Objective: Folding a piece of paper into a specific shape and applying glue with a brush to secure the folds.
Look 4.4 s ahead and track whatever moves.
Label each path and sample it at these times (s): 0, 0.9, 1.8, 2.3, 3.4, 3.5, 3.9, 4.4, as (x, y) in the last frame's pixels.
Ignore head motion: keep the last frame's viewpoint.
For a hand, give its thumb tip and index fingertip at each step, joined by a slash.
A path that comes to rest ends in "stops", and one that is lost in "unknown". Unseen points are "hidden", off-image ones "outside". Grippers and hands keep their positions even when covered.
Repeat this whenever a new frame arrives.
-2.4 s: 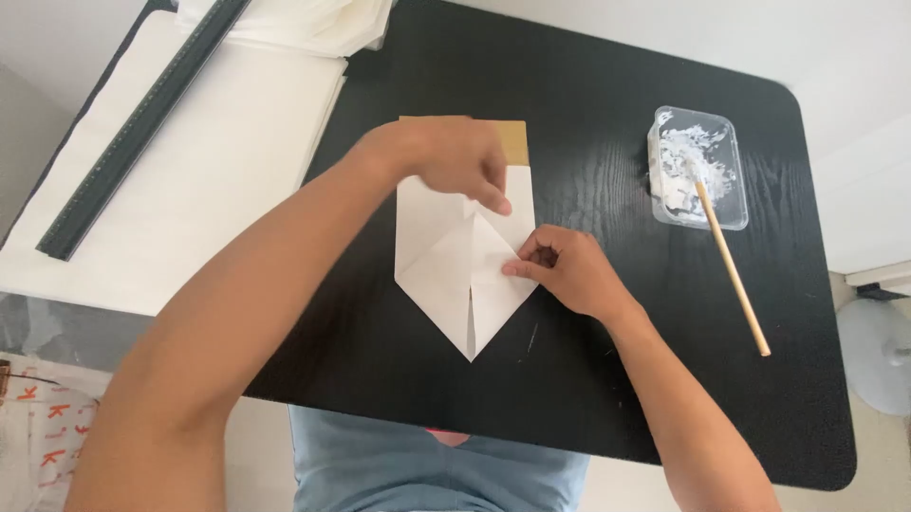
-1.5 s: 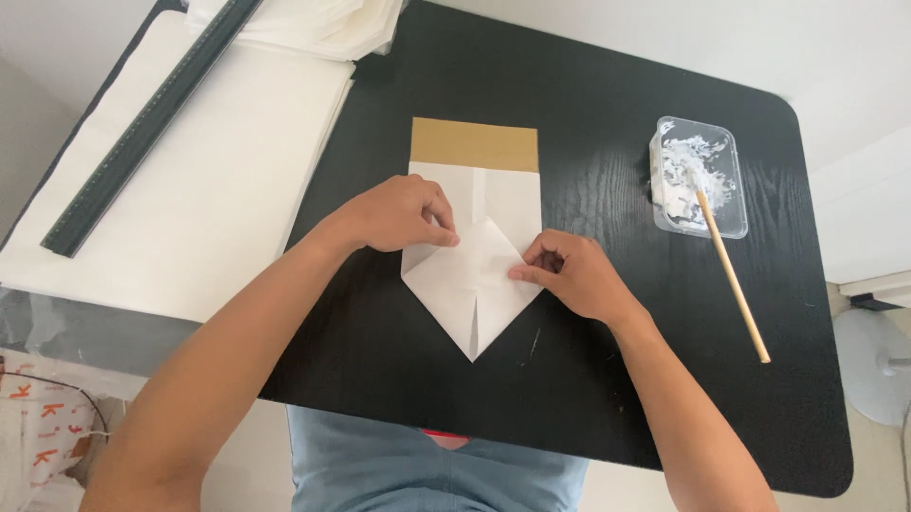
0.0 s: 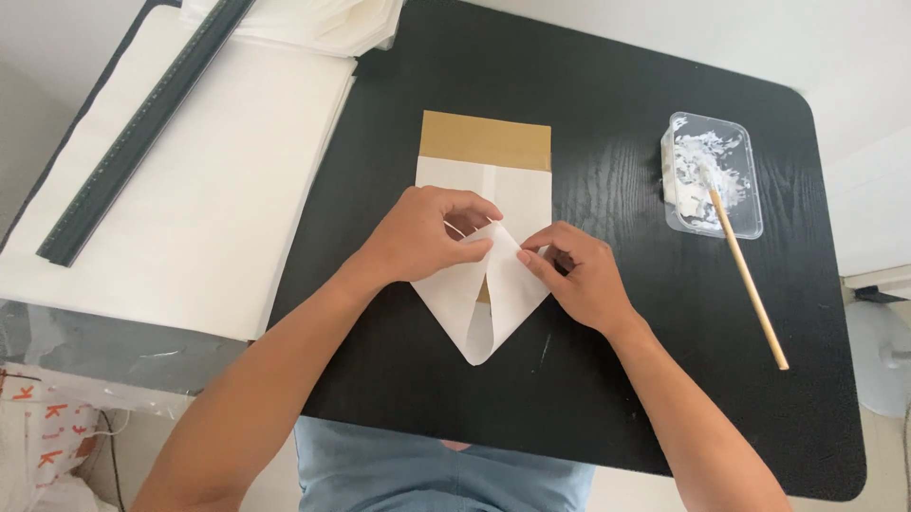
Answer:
left hand: (492, 245)/(500, 217) (492, 233)/(496, 220) (485, 222)/(498, 217) (488, 216)/(496, 213) (420, 277)/(421, 274) (421, 277)/(424, 273) (443, 249)/(440, 245) (459, 242)/(461, 237)

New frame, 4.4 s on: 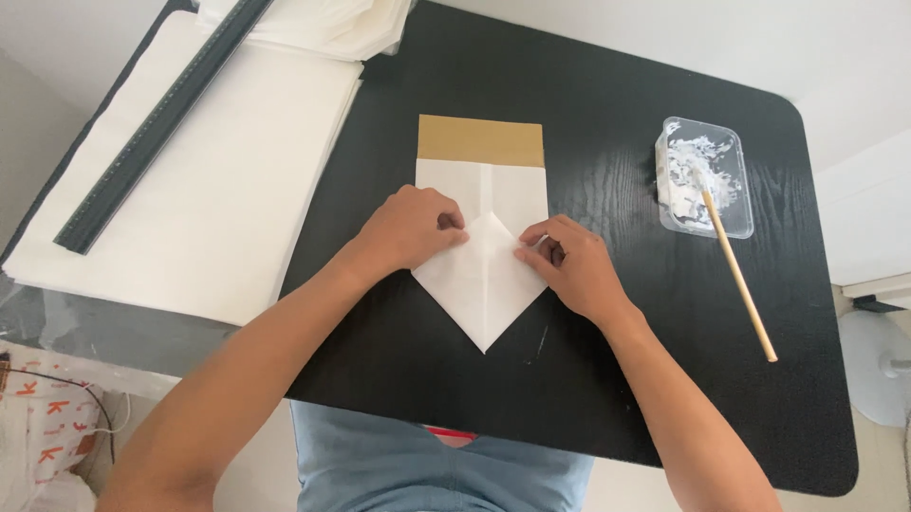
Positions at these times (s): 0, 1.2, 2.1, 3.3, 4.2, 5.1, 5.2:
left hand: (460, 237)/(461, 232) (464, 246)/(471, 231) (473, 233)/(481, 217) (486, 208)/(492, 196) (485, 202)/(490, 192) (457, 236)/(458, 233) (454, 242)/(456, 239)

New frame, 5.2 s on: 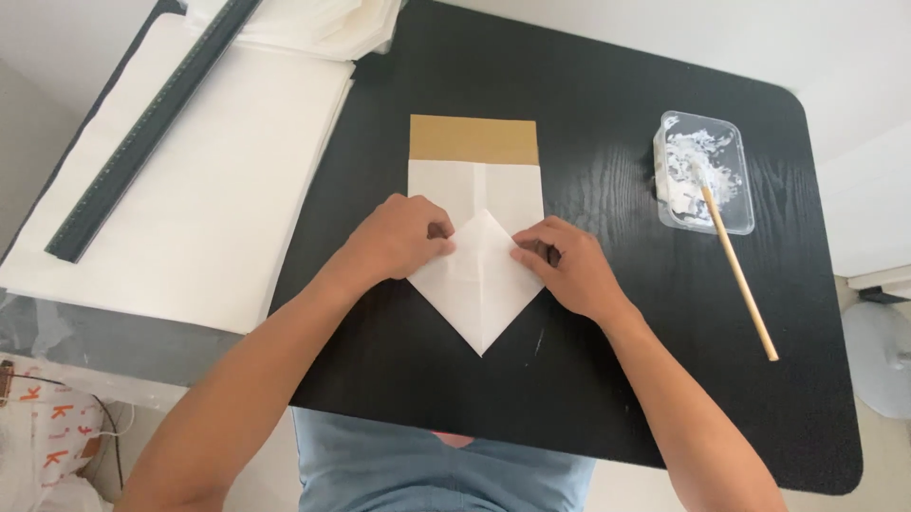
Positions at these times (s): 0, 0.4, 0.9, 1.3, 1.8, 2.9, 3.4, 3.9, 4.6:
left hand: (448, 244)/(450, 240) (448, 242)/(456, 241) (447, 253)/(452, 249) (455, 238)/(451, 234) (446, 240)/(455, 229) (442, 273)/(441, 237) (450, 243)/(450, 235) (450, 249)/(459, 248) (449, 270)/(458, 274)
right hand: (517, 252)/(514, 241) (517, 247)/(510, 242) (511, 254)/(501, 250) (516, 249)/(509, 236) (514, 245)/(510, 230) (514, 249)/(509, 237) (512, 244)/(509, 238) (511, 253)/(503, 249) (510, 275)/(492, 280)

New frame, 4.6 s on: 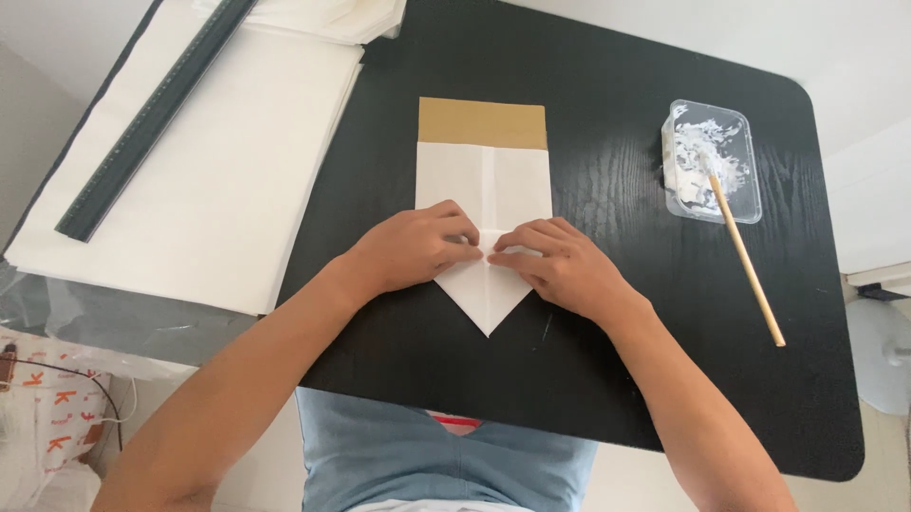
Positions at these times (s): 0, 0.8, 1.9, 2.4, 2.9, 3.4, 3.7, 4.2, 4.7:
wooden-handled glue brush: (740, 246) (740, 246) (740, 246) (740, 246) (740, 246) (768, 249) (760, 249) (830, 190) (836, 174)
left hand: (459, 254)/(468, 258) (464, 254)/(468, 266) (453, 267)/(484, 256) (449, 273)/(482, 256) (454, 250)/(448, 248) (454, 247)/(468, 233) (455, 246)/(469, 237) (459, 243)/(470, 232) (455, 242)/(469, 230)
right hand: (520, 259)/(502, 265) (525, 260)/(503, 265) (540, 287)/(497, 252) (548, 281)/(502, 255) (591, 229)/(568, 188) (822, 249)/(831, 226) (780, 282)/(793, 232) (812, 186)/(816, 182) (886, 178)/(875, 186)

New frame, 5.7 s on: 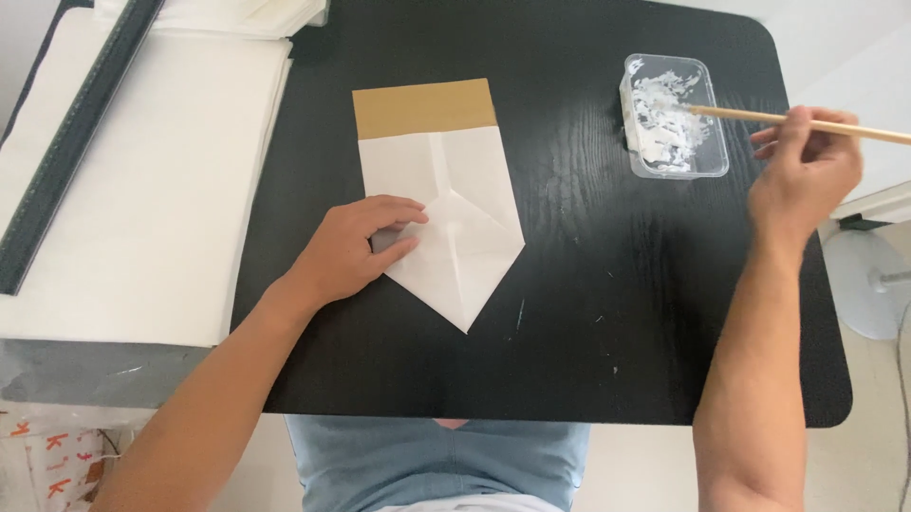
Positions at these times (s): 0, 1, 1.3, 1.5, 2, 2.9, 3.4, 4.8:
wooden-handled glue brush: (790, 121) (786, 129) (786, 125) (798, 121) (764, 105) (579, 311) (561, 315) (556, 315)
right hand: (806, 104)/(792, 117) (794, 103)/(782, 128) (794, 112)/(784, 127) (827, 119)/(807, 126) (816, 117)/(807, 120) (559, 307)/(563, 303) (543, 308)/(542, 307) (534, 308)/(535, 305)

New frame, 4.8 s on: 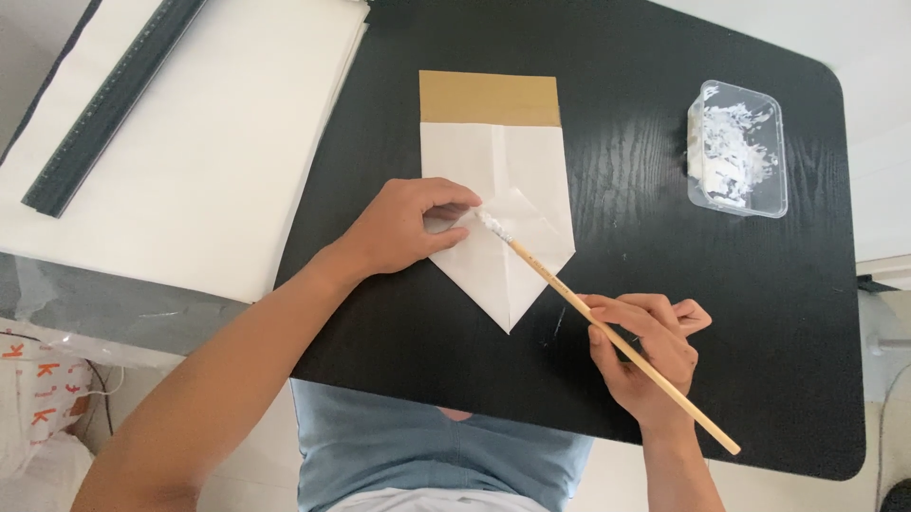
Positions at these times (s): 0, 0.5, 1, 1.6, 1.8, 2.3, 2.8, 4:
wooden-handled glue brush: (606, 330) (646, 323) (740, 265) (736, 259) (728, 253) (701, 239) (661, 256) (713, 240)
right hand: (590, 319)/(593, 316) (641, 322)/(645, 314) (759, 272)/(749, 265) (745, 261)/(745, 254) (738, 247)/(729, 256) (695, 230)/(691, 235) (638, 246)/(631, 251) (725, 233)/(718, 235)

